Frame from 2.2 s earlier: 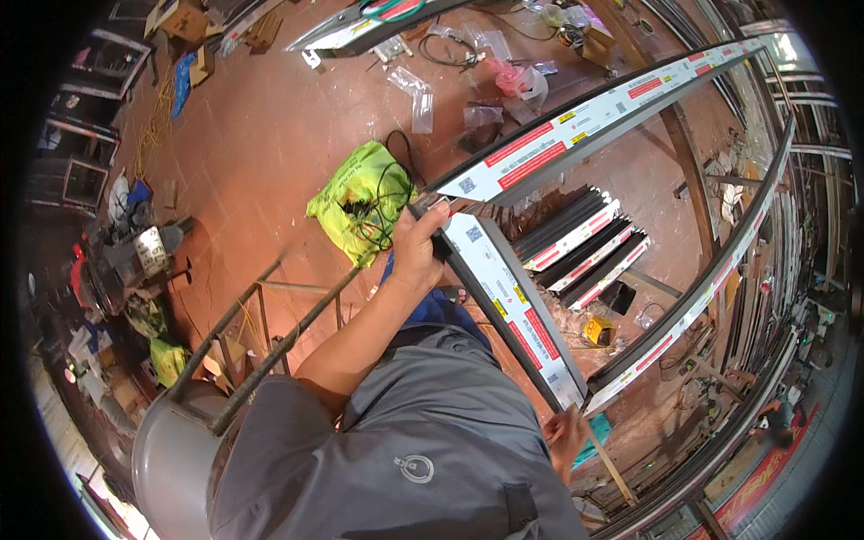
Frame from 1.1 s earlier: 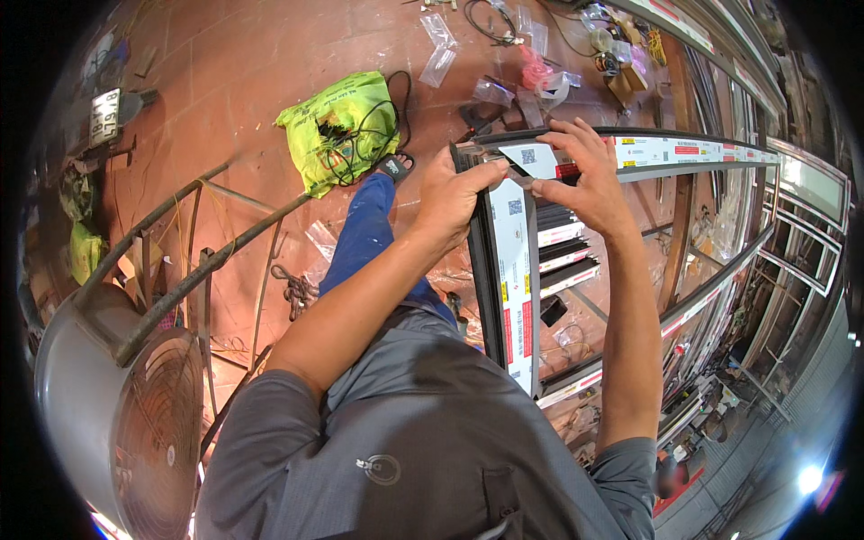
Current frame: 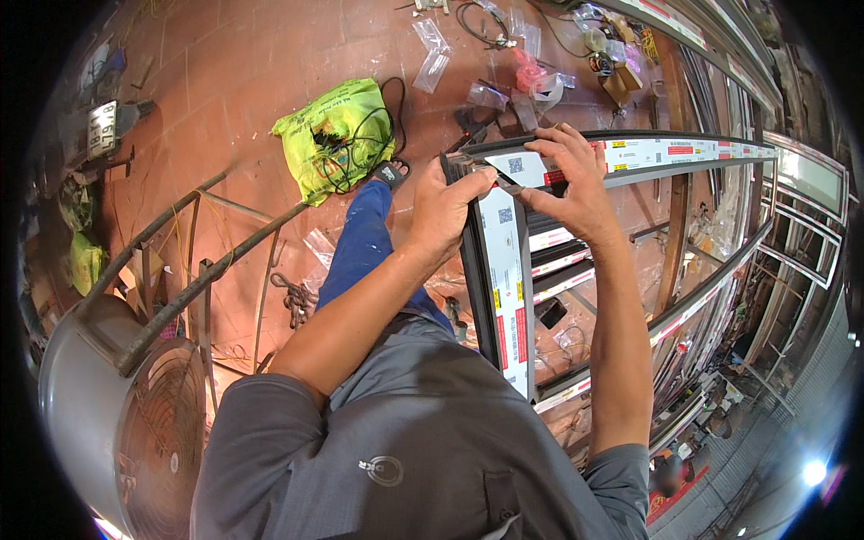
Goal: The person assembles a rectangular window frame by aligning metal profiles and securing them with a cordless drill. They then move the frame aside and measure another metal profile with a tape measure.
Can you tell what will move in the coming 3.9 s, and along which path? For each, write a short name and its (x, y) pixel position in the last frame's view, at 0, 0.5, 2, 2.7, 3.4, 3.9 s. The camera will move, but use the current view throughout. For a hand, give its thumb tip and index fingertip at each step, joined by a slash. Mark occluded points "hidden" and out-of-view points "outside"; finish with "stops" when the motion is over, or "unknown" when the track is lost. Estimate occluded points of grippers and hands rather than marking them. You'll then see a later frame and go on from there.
short aluminium profile with white label film: (504, 286) (504, 287) (505, 292) (450, 276) (511, 335) (508, 351)
long aluminium profile with white label film: (645, 153) (646, 153) (653, 157) (723, 222) stops
long aluminium profile with white label film: (705, 294) (705, 294) (705, 294) (705, 294) (705, 294) (623, 365)
left hand: (489, 172)/(481, 166) (488, 173)/(481, 165) (480, 163)/(472, 150) (412, 117)/(415, 120) (555, 385)/(578, 398) (530, 387)/(546, 395)
right hand: (525, 197)/(533, 149) (526, 197)/(532, 149) (549, 183)/(547, 139) (557, 466)/(560, 455) (504, 397)/(497, 391) (509, 397)/(501, 390)

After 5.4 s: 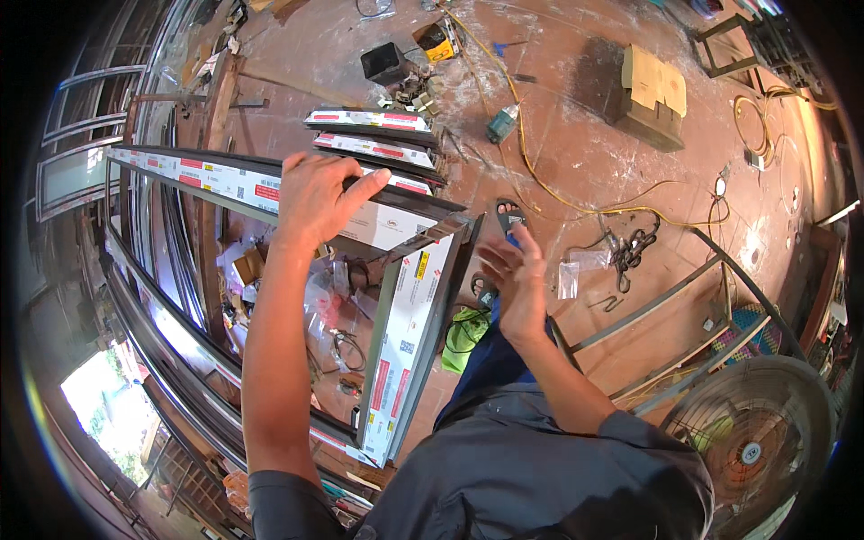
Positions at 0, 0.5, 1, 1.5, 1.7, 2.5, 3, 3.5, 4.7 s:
short aluminium profile with white label film: (409, 337) (400, 327) (402, 332) (400, 339) (395, 341) (404, 341) (342, 385) (409, 360) (381, 397)
long aluminium profile with white label film: (175, 324) (175, 324) (175, 324) (175, 324) (175, 324) (175, 324) (175, 324) (248, 387) (251, 368)
long aluminium profile with white label film: (250, 186) (239, 180) (236, 180) (229, 186) (220, 190) (219, 180) (244, 486) stops
left hand: (383, 178)/(356, 176) (384, 175)/(355, 183) (383, 168)/(357, 177) (382, 166)/(358, 174) (377, 169)/(356, 165) (351, 154)/(324, 168) (276, 413)/(271, 397) (409, 432)/(403, 420) (445, 413)/(434, 387)
right hand: (536, 255)/(512, 227) (492, 211)/(437, 191) (458, 252)/(470, 254) (458, 245)/(473, 255) (471, 231)/(476, 233) (520, 225)/(473, 239) (520, 95)/(508, 104) (300, 430)/(296, 428) (331, 422)/(312, 391)

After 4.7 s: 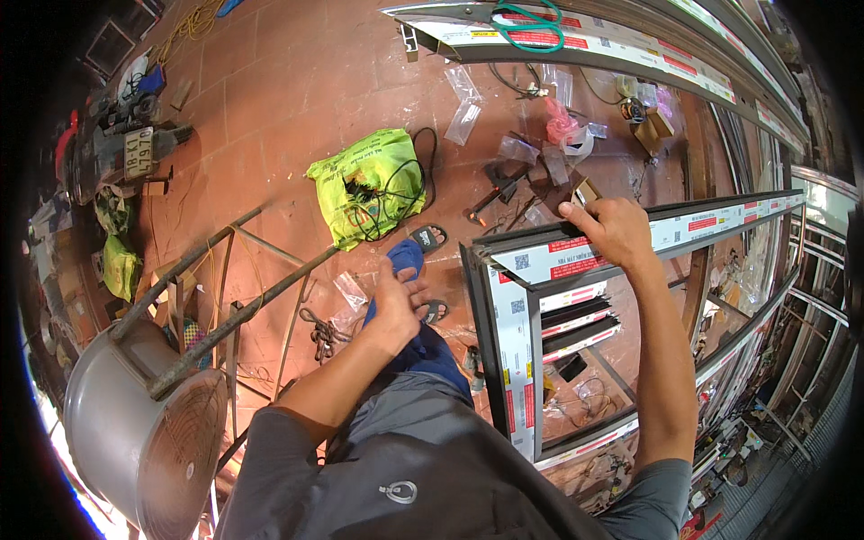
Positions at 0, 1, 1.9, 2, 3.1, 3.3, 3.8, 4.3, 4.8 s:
short aluminium profile with white label film: (510, 354) (522, 354) (523, 358) (523, 358) (519, 358) (515, 358) (507, 348) (505, 369) (504, 375)
long aluminium profile with white label film: (671, 229) (677, 223) (677, 234) (675, 234) (679, 224) (682, 226) (681, 229) (690, 233) (710, 213)
left hand: (401, 254)/(433, 266) (496, 261)/(501, 267) (492, 278)/(475, 291) (490, 276)/(475, 291) (471, 248)/(493, 259) (474, 226)/(499, 241) (471, 226)/(478, 236) (526, 236)/(547, 194) (540, 218)/(546, 185)
right hand: (562, 208)/(591, 227) (558, 235)/(564, 222) (559, 236)/(567, 233) (555, 236)/(564, 233) (572, 202)/(595, 224) (580, 205)/(597, 213) (513, 361)/(555, 336) (490, 440)/(481, 433) (495, 417)/(485, 410)

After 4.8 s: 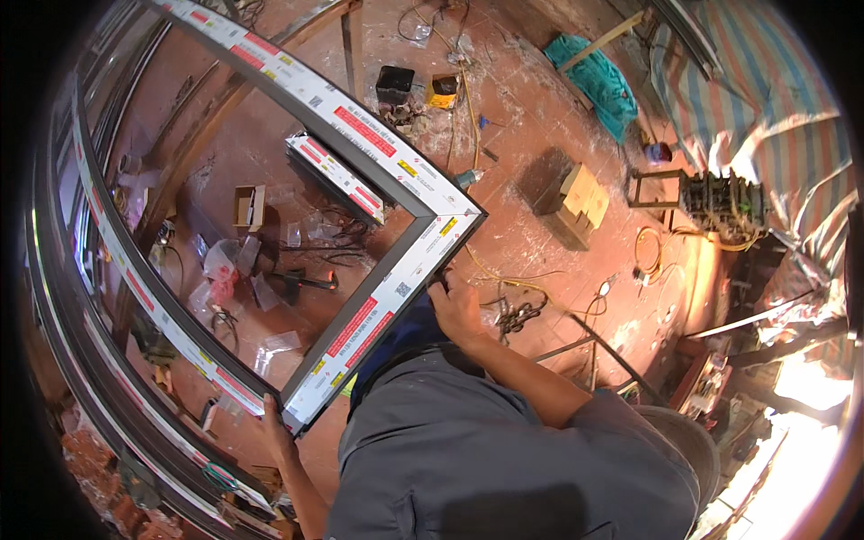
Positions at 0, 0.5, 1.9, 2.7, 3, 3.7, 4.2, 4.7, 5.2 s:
short aluminium profile with white label film: (381, 313) (387, 302) (360, 309) hidden hidden hidden hidden (368, 319) (368, 319)
long aluminium profile with white label film: (135, 283) (122, 245) (122, 245) (122, 245) (122, 245) (122, 245) (122, 245) (122, 245) hidden
long aluminium profile with white label film: (311, 97) (311, 97) (322, 93) hidden hidden hidden (394, 126) stops
teal cordless drill: (466, 180) (466, 180) (466, 180) (466, 180) (465, 180) (478, 172) (559, 131) (551, 88) (553, 110)
left hand: (266, 396)/(251, 389) (329, 243)/(279, 214) (460, 244)/(460, 229) (448, 91)/(445, 91) (432, 100)/(429, 101) (445, 84)/(443, 86) (452, 31)/(454, 26) (472, 124)/(463, 121) (497, 190)/(492, 192)
right hand: (432, 280)/(436, 282) (472, 231)/(482, 213) (479, 215)/(475, 235) (469, 205)/(469, 206) (453, 195)/(458, 180) (463, 187)/(468, 175) (535, 152)/(533, 136) (546, 117)/(528, 115) (558, 138)/(533, 140)

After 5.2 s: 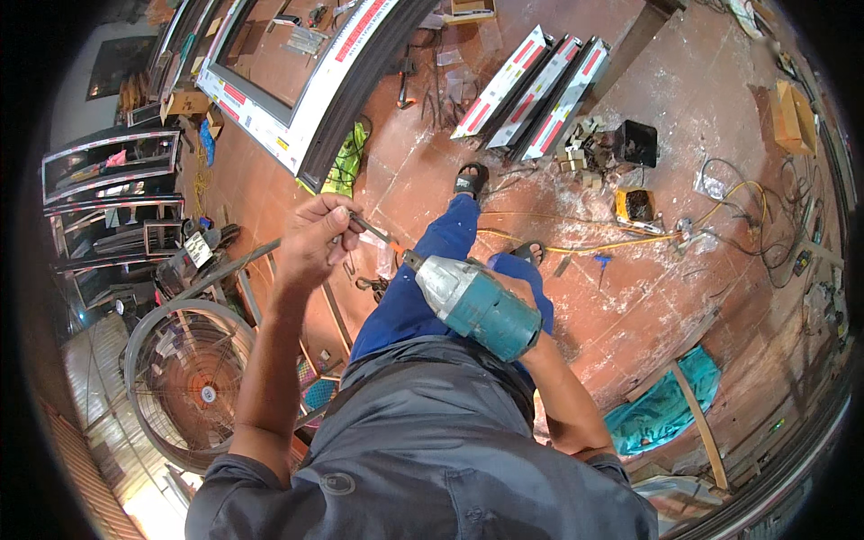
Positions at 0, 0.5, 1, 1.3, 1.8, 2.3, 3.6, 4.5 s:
teal cordless drill: (475, 305) (450, 287) (422, 227) (417, 224) (428, 169) (401, 224) (398, 202) (399, 193)
left hand: (341, 209)/(353, 208) (300, 190)/(343, 195) (275, 150)/(318, 165) (275, 153)/(320, 175) (277, 156)/(320, 168) (277, 159)/(321, 171) (275, 152)/(318, 161) (281, 147)/(319, 155)
right hand: (458, 318)/(452, 277) (430, 289)/(425, 255) (399, 248)/(406, 204) (396, 250)/(402, 201) (415, 222)/(409, 183) (381, 259)/(386, 203) (388, 222)/(390, 192) (390, 212)/(389, 180)

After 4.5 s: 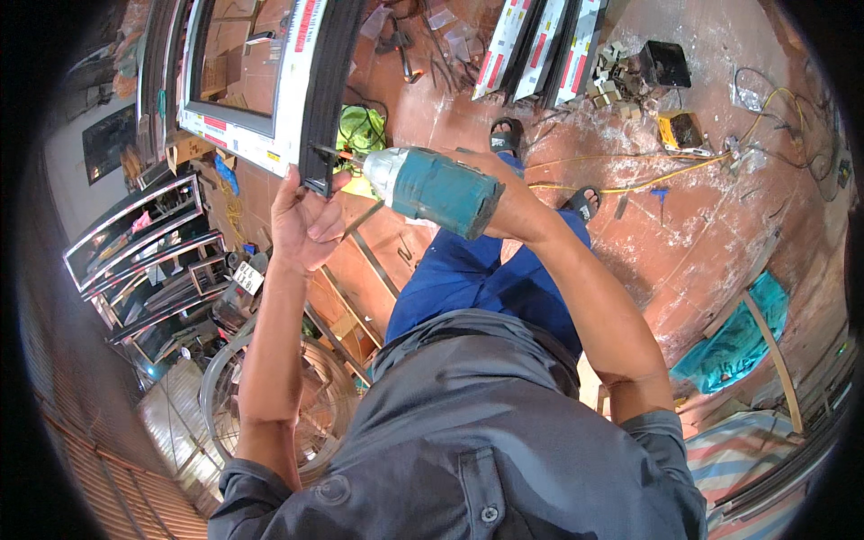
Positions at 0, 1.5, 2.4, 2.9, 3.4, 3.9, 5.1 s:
teal cordless drill: (435, 189) (464, 286) (384, 289) (315, 216) (313, 218) (328, 227) (321, 227)
left hand: (287, 169)/(332, 164) (348, 224)/(360, 214) (312, 147)/(328, 110) (309, 137)/(319, 110) (308, 131)/(317, 101) (302, 135)/(312, 99) (302, 132)/(309, 102)
right hand: (431, 206)/(419, 170) (440, 303)/(443, 265) (363, 268)/(379, 253) (303, 207)/(323, 202) (298, 211)/(325, 204) (309, 227)/(343, 212) (322, 231)/(336, 219)

